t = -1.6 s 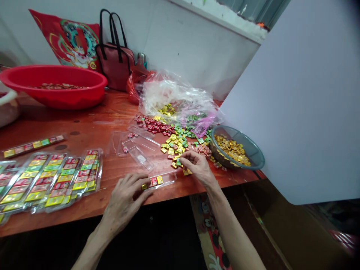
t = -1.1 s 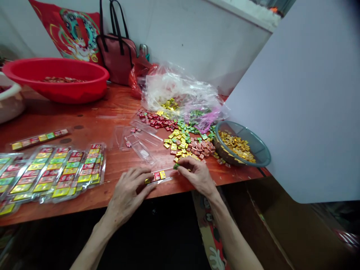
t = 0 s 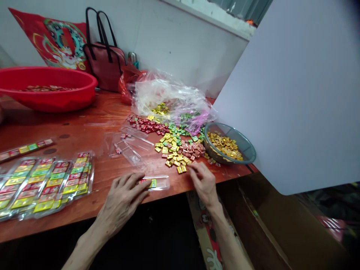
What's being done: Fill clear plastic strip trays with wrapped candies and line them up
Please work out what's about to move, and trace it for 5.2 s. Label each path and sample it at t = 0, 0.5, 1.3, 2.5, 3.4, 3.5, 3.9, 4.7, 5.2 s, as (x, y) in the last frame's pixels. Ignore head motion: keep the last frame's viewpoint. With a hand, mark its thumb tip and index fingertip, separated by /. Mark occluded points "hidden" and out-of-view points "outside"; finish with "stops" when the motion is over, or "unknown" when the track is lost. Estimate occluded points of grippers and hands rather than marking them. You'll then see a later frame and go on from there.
clear plastic strip tray: (151, 183) (154, 182) (152, 182) (149, 184) (152, 183) (151, 183) (148, 182) (129, 176) (6, 149)
pink wrapped candy: hidden (194, 163) (196, 163) (162, 170) (157, 181) (157, 181) hidden hidden hidden
reddish wrapped candy: hidden hidden hidden hidden (194, 164) (193, 164) (159, 179) hidden hidden
left hand: (146, 191)/(151, 182) (152, 191)/(157, 182) (152, 190)/(157, 184) (153, 191)/(158, 184) (152, 190)/(160, 180) (152, 190)/(160, 181) (152, 190)/(160, 182) (131, 182)/(133, 173) (18, 147)/(19, 142)
right hand: (190, 171)/(185, 167) (196, 165)/(194, 161) (197, 165)/(195, 162) (163, 169)/(161, 171) (195, 164)/(194, 164) (194, 165)/(194, 166) (166, 181)/(161, 182) (171, 186)/(167, 181) (170, 185)/(167, 181)

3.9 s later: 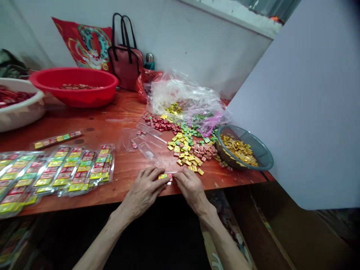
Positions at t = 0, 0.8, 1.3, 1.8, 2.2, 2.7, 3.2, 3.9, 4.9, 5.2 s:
clear plastic strip tray: (162, 178) (149, 168) (56, 137) stops
clear plastic strip tray: (148, 153) (148, 153) (148, 153) (148, 153) (152, 148) (138, 141) (158, 175) (157, 178) (162, 178) (167, 178)
yellow wrapped candy: hidden hidden hidden hidden hidden hidden (176, 150) (170, 174) (165, 178) (165, 178)
left hand: (166, 185)/(173, 178) (148, 175)/(150, 167) (59, 136)/(60, 132) (108, 143)/(112, 137) (151, 153)/(151, 156) (145, 143)/(146, 143) (156, 179)/(156, 175) (155, 185)/(159, 182) stops
right hand: (179, 179)/(174, 179) (183, 184)/(180, 179) (182, 183)/(179, 178) (182, 180)/(180, 177) (184, 179)/(180, 176) (185, 179)/(180, 176) (176, 150)/(175, 151) (172, 171)/(170, 174) (178, 185)/(171, 177) (213, 174)/(207, 170)

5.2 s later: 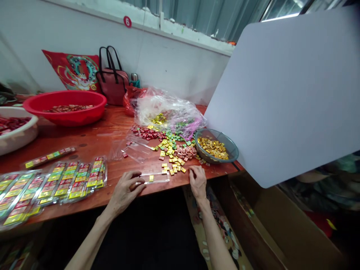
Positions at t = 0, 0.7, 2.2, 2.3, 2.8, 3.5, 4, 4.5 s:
pink wrapped candy: hidden hidden hidden hidden hidden (191, 160) (185, 157) (156, 175)
right hand: (191, 170)/(187, 167) (190, 168)/(186, 166) (188, 163)/(187, 159) (188, 161)/(187, 157) (186, 158)/(186, 158) (192, 160)/(190, 160) (184, 157)/(185, 158) (158, 172)/(157, 176)

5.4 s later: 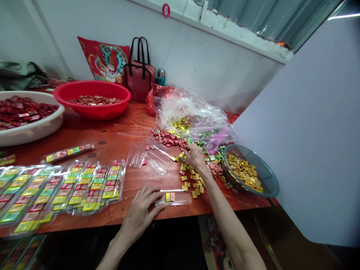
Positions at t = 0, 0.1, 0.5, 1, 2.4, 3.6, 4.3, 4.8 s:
red wrapped candy: hidden hidden (182, 150) (178, 196) (171, 197) (173, 197) stops
right hand: (184, 151)/(183, 151) (182, 149)/(182, 149) (184, 154)/(181, 155) (181, 195)/(178, 196) (184, 170)/(183, 171) (218, 196)/(214, 192) (218, 196)/(214, 191) (211, 192)/(211, 188)

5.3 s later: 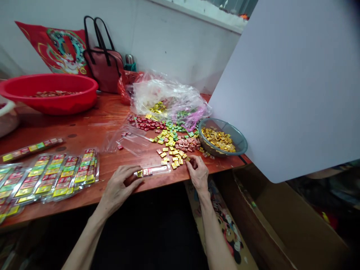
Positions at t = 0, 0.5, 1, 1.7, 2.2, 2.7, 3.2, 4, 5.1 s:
gold wrapped candy: (187, 160) (176, 162) (156, 170) (152, 170) stops
green wrapped candy: hidden hidden hidden hidden (174, 133) (164, 160) (155, 169) stops
pink wrapped candy: hidden hidden hidden hidden hidden hidden hidden (190, 147) (184, 151)
right hand: (188, 161)/(188, 159) (178, 164)/(177, 162) (164, 166)/(159, 163) (178, 137)/(175, 137) (173, 134)/(174, 135) (167, 158)/(168, 157) (156, 167)/(155, 170) (191, 150)/(189, 150) (185, 151)/(184, 152)

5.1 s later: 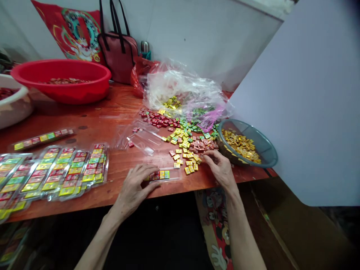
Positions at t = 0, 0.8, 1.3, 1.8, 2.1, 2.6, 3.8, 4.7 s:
clear plastic strip tray: (163, 175) (160, 175) (159, 175) (160, 175) (160, 174) (160, 175) (154, 177) (112, 154)
yellow wrapped candy: hidden hidden hidden hidden hidden hidden (141, 182) (91, 162)
pink wrapped candy: hidden hidden hidden hidden hidden hidden (146, 180) (97, 160)
red wrapped candy: (157, 175) (156, 176) (156, 175) (155, 176) (156, 176) (155, 176) (151, 178) (104, 157)
gold wrapped candy: (162, 175) (161, 175) (161, 175) (161, 175) (160, 174) (161, 175) (156, 177) (110, 155)
green wrapped candy: (167, 174) (166, 174) (166, 174) (166, 175) (165, 174) (166, 175) (161, 175) (116, 152)
pink wrapped candy: (201, 157) (170, 174) (170, 173) (170, 174) (170, 174) hidden (165, 173) (121, 149)
red wrapped candy: hidden hidden (169, 127) (174, 173) (174, 173) hidden (169, 172) (128, 147)
left hand: (160, 182)/(160, 170) (161, 182)/(161, 171) (160, 182)/(160, 172) (160, 182)/(160, 171) (160, 183)/(160, 171) (160, 182)/(160, 171) (130, 212)/(134, 207) (108, 233)/(112, 233)
right hand: (204, 157)/(201, 157) (171, 150)/(169, 152) (171, 130)/(169, 131) (175, 170)/(174, 174) (175, 172)/(173, 177) (173, 175)/(168, 176) (172, 170)/(171, 163) (126, 145)/(132, 138)

